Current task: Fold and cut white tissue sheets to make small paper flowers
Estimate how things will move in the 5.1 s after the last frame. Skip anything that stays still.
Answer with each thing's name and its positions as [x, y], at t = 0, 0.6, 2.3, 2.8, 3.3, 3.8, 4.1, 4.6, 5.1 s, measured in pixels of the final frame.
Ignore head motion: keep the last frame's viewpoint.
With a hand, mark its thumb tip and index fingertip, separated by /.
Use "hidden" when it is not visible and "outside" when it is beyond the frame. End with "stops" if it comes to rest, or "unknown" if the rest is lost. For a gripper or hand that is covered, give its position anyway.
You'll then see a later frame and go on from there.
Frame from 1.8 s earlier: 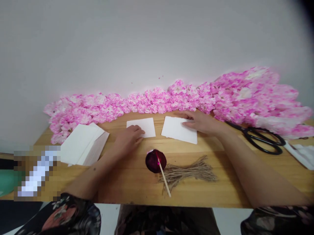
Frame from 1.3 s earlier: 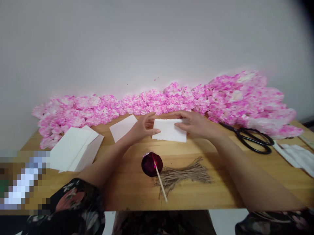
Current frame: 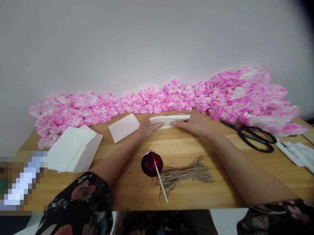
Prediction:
left hand: [166, 122]/[163, 121] [161, 119]/[162, 112] [41, 171]/[15, 166] [19, 187]/[5, 177] [134, 136]/[137, 123] [160, 124]/[157, 120] [163, 123]/[160, 118] [165, 124]/[162, 121] [162, 119]/[159, 122]
right hand: [172, 123]/[169, 120] [173, 121]/[172, 119] [173, 121]/[180, 121] unknown

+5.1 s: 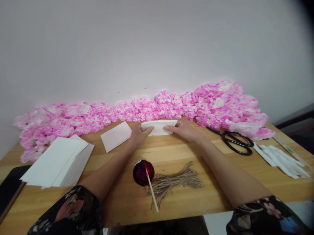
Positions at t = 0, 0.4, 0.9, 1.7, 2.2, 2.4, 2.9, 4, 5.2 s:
left hand: [153, 127]/[151, 129] [151, 126]/[149, 127] [152, 127]/[151, 127] [153, 128]/[152, 126] [153, 127]/[151, 127] [154, 126]/[152, 128] [152, 127]/[151, 126] [151, 126]/[151, 121] [153, 129]/[152, 126]

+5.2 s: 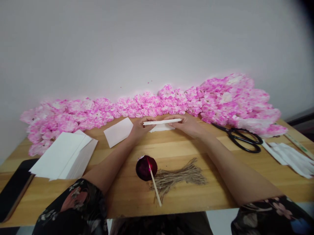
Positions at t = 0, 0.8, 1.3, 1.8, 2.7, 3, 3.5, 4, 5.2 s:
white tissue sheet: [162, 125] [161, 124] [160, 125] [161, 124] [162, 122] [163, 122] [163, 131] [159, 122] [160, 123]
left hand: [156, 125]/[155, 122] [159, 124]/[156, 120] [157, 121]/[155, 121] [157, 123]/[156, 123] [156, 123]/[155, 121] [156, 123]/[156, 120] [160, 128]/[162, 122] [158, 120]/[156, 117] [153, 122]/[155, 119]
right hand: [168, 124]/[165, 122] [166, 125]/[161, 122] [167, 124]/[167, 127] [168, 121]/[175, 127] [170, 122]/[166, 119] [170, 122]/[167, 119] [167, 126]/[163, 125] [165, 125]/[164, 124] [167, 123]/[167, 123]

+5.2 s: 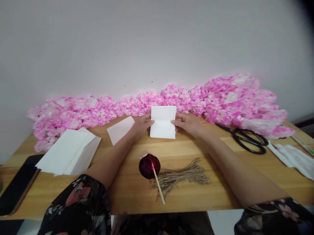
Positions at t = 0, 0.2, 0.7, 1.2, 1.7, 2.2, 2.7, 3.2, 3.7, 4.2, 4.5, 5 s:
white tissue sheet: [163, 122] [163, 122] [163, 122] [163, 129] [163, 129] [163, 122] [163, 122] [164, 123] [164, 123] [163, 128] stops

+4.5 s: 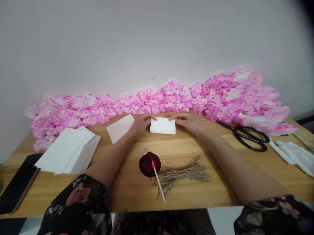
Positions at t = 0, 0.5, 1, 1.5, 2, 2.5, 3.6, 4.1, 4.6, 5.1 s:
white tissue sheet: [163, 125] [164, 125] [163, 123] [164, 123] [164, 121] [167, 117] [167, 124] stops
left hand: [154, 120]/[155, 120] [154, 121]/[156, 120] [157, 120]/[156, 116] [160, 125]/[161, 115] [160, 123]/[159, 124] [153, 112]/[157, 111] [158, 121]/[159, 116] unknown
right hand: [172, 121]/[169, 119] [173, 120]/[171, 120] [171, 121]/[169, 116] [172, 122]/[167, 116] [171, 123]/[164, 118] [173, 118]/[168, 111] [172, 121]/[166, 117] [172, 118]/[167, 114] [171, 121]/[165, 115] [169, 119]/[165, 119]

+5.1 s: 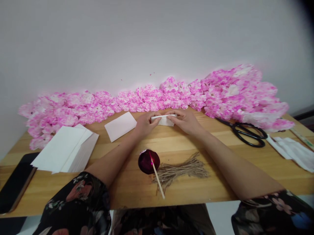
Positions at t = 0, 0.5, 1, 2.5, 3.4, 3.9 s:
left hand: [160, 118]/[161, 118] [153, 110]/[156, 110] [159, 118]/[160, 113] [156, 114]/[155, 115] stops
right hand: [168, 116]/[164, 116] [171, 112]/[168, 112] [170, 114]/[167, 111] [168, 116]/[169, 119] stops

